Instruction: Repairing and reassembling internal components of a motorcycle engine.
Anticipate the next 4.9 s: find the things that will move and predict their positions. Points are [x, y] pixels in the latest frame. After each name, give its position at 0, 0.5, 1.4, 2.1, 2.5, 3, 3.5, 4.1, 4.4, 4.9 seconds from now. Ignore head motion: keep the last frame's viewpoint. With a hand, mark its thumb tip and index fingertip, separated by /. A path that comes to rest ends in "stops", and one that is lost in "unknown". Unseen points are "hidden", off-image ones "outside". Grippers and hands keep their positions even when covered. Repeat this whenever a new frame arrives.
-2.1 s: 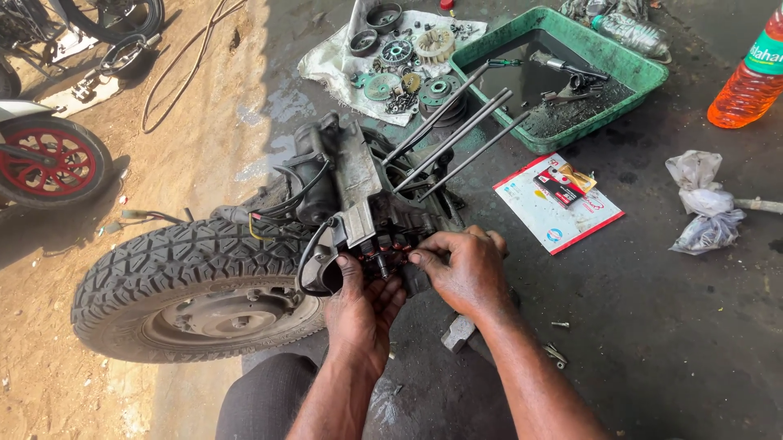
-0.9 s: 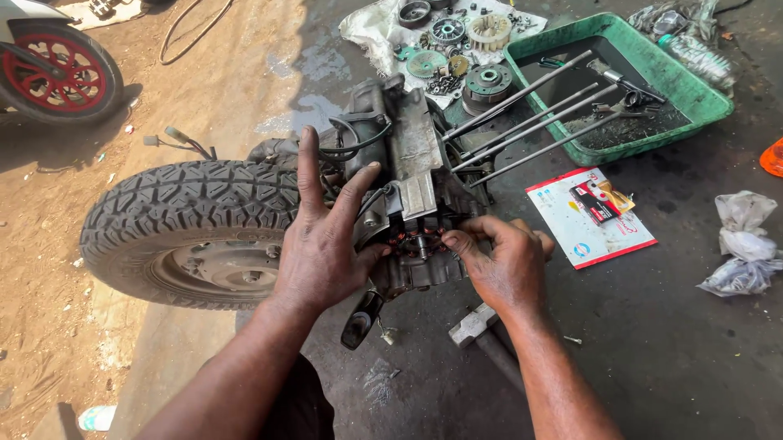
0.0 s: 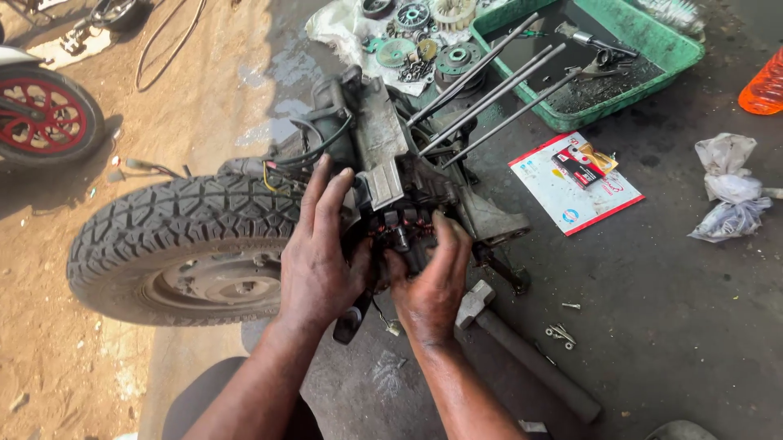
left hand: [364, 246]/[342, 170] [372, 243]/[342, 173] [362, 248]/[341, 177] [356, 248]/[333, 177] [361, 247]/[334, 173] [375, 279]/[365, 264] [354, 231]/[393, 241] [345, 232]/[378, 237] [351, 228]/[384, 241] [353, 235]/[384, 242]
right hand: [388, 249]/[437, 209] [421, 222]/[437, 213] [415, 234]/[429, 224] [414, 230]/[428, 222] [415, 229]/[431, 222] [415, 220]/[430, 213] [415, 222]/[428, 218] [409, 228]/[423, 223] [418, 217]/[424, 212] [425, 241]/[442, 219]

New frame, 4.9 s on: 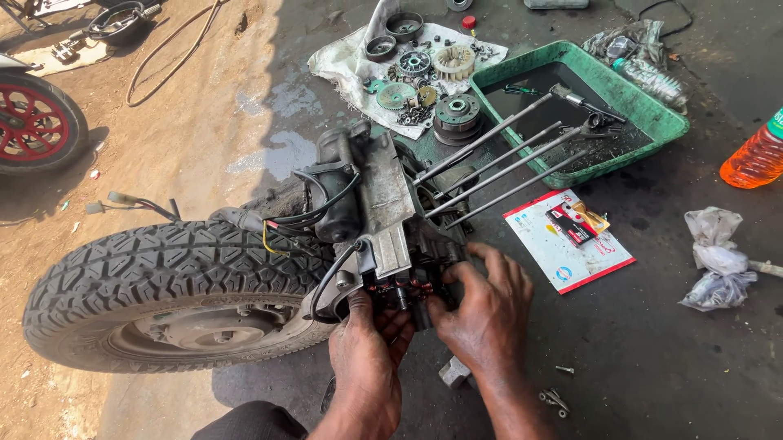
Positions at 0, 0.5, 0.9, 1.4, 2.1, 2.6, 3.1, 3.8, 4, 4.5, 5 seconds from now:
scooter engine assembly with rear wheel: [321, 248] [322, 245] [320, 250] [322, 250] [327, 249] [331, 250] [332, 246] [326, 256] [329, 257] [325, 256] [333, 265]
left hand: [357, 292]/[388, 300] [356, 286]/[392, 299] [356, 289]/[389, 299] [355, 289]/[392, 298] [360, 285]/[399, 296] [362, 287]/[400, 305] [367, 285]/[398, 310] [374, 301]/[350, 239] [350, 307]/[353, 242] [354, 299]/[361, 227] [369, 277]/[378, 225]
right hand: [431, 302]/[450, 281] [434, 302]/[455, 285] [473, 280]/[480, 269] [456, 285]/[472, 279] [418, 303]/[442, 277] [388, 315]/[449, 278] [385, 309]/[448, 268] [377, 310]/[443, 271] [374, 312]/[443, 271] [375, 310]/[443, 272] [379, 315]/[446, 271]

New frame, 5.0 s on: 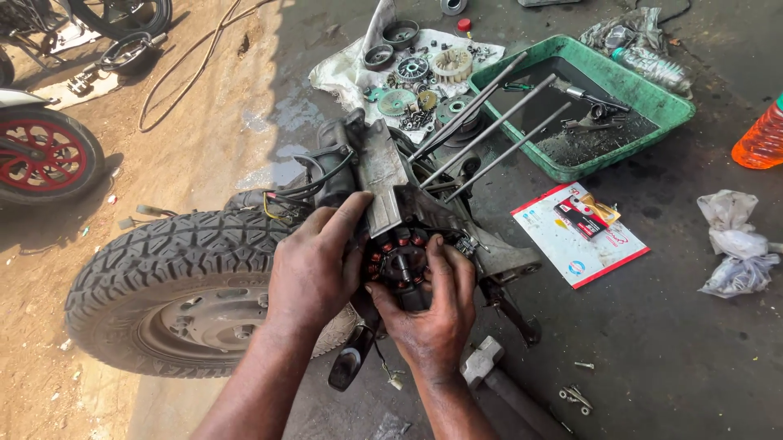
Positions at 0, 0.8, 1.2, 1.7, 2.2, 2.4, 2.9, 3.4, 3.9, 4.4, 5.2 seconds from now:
scooter engine assembly with rear wheel: [324, 235] [306, 248] [311, 246] [307, 244] [299, 239] [294, 240] [288, 237] [296, 239] [316, 240] [327, 235] [329, 233]
round stator with copper coils: [401, 260] [380, 269] [385, 267] [384, 265] [382, 264] [380, 264] [372, 260] [381, 259] [397, 259] [402, 257] [405, 259]
left hand: [360, 245]/[364, 191] [345, 239]/[341, 191] [346, 242]/[343, 192] [348, 237]/[342, 189] [344, 239]/[338, 189] [340, 245]/[336, 190] [350, 249]/[329, 191] [366, 271]/[333, 191] [377, 268]/[345, 191] [383, 253]/[352, 191] [388, 255]/[356, 195]
right hand: [373, 285]/[435, 235] [354, 295]/[423, 246] [357, 294]/[422, 244] [358, 290]/[426, 246] [358, 290]/[422, 251] [356, 290]/[422, 251] [357, 289]/[421, 240] [358, 286]/[421, 238] [363, 283]/[432, 234] [367, 280]/[432, 236] [366, 281]/[428, 252]

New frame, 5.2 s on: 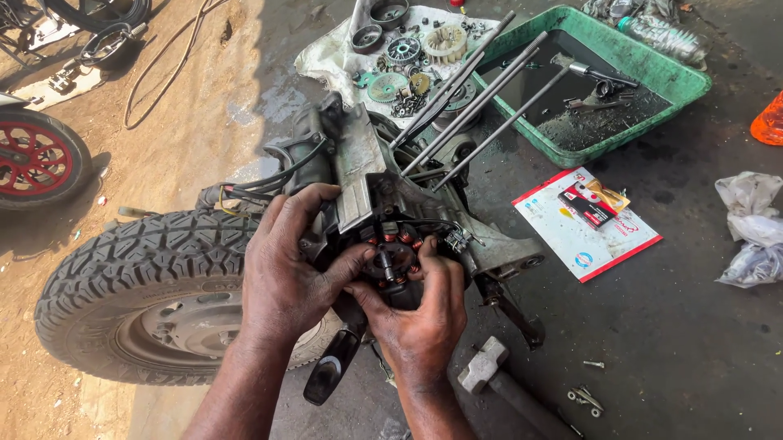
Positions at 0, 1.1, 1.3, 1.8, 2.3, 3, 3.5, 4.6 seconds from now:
scooter engine assembly with rear wheel: [306, 235] [307, 235] [307, 233] [310, 232] [298, 232] [297, 222] [316, 214] [319, 215]
round stator with copper coils: [390, 260] [387, 259] [387, 257] [390, 254] [385, 253] [388, 244] [404, 231] [412, 242]
left hand: [370, 257]/[332, 192] [371, 258]/[330, 189] [371, 254]/[330, 189] [374, 254]/[331, 193] [367, 259]/[329, 196] [369, 255]/[336, 195] [380, 255]/[347, 197] [384, 252]/[351, 197]
right hand: [350, 284]/[417, 251] [353, 284]/[424, 244] [352, 285]/[426, 244] [359, 283]/[426, 246] [346, 273]/[457, 221] [349, 271]/[457, 223] [418, 284]/[472, 255] [446, 279]/[463, 252]

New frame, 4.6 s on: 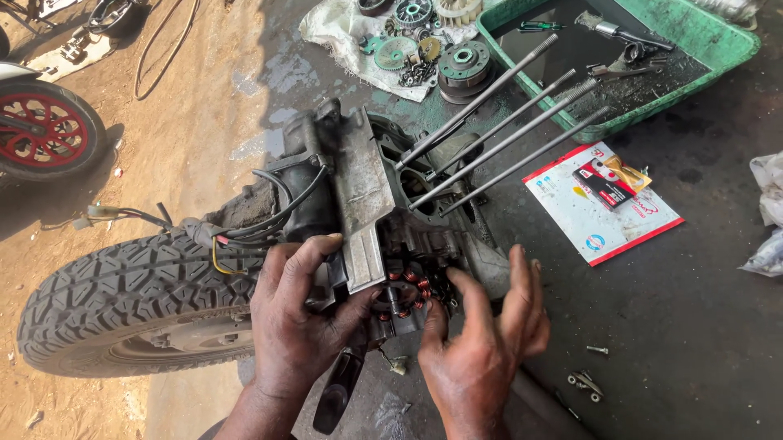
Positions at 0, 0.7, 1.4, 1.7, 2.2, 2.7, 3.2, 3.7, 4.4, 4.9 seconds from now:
round stator with copper coils: [396, 295] [397, 297] [389, 291] [390, 303] [390, 303] [380, 292] [387, 295] [363, 296] [374, 313] [361, 316]
small silver bolt: [597, 350] [597, 350] [597, 350] [597, 350] [597, 350] [605, 340] [560, 312] [405, 342] [411, 334] [386, 337]
left hand: [372, 289]/[332, 237] [375, 294]/[334, 236] [372, 366]/[364, 348] [368, 340]/[386, 340] [493, 439]/[480, 376] [344, 288]/[402, 299] [344, 281]/[408, 288] [328, 281]/[395, 278] [335, 279]/[405, 291] [329, 276]/[396, 295]
right hand: [440, 310]/[457, 282] [361, 306]/[431, 280] [370, 323]/[434, 279] [479, 304]/[488, 289] [601, 341]/[608, 330] [607, 337]/[610, 333] [571, 286]/[553, 292] [436, 321]/[432, 321] [448, 308]/[430, 317] [415, 307]/[419, 301]

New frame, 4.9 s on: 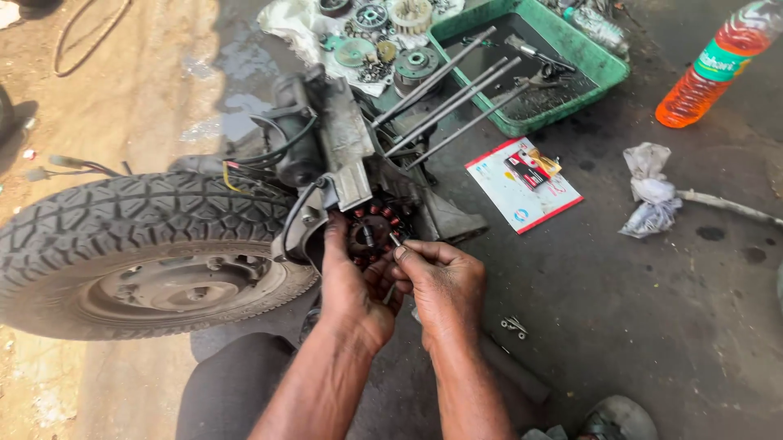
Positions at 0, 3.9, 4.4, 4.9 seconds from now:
round stator with copper coils: [372, 232] hidden hidden [394, 271]
left hand: [328, 219]/[383, 240] [127, 260]/[132, 263] [121, 263]/[123, 267] [253, 310]/[278, 309]

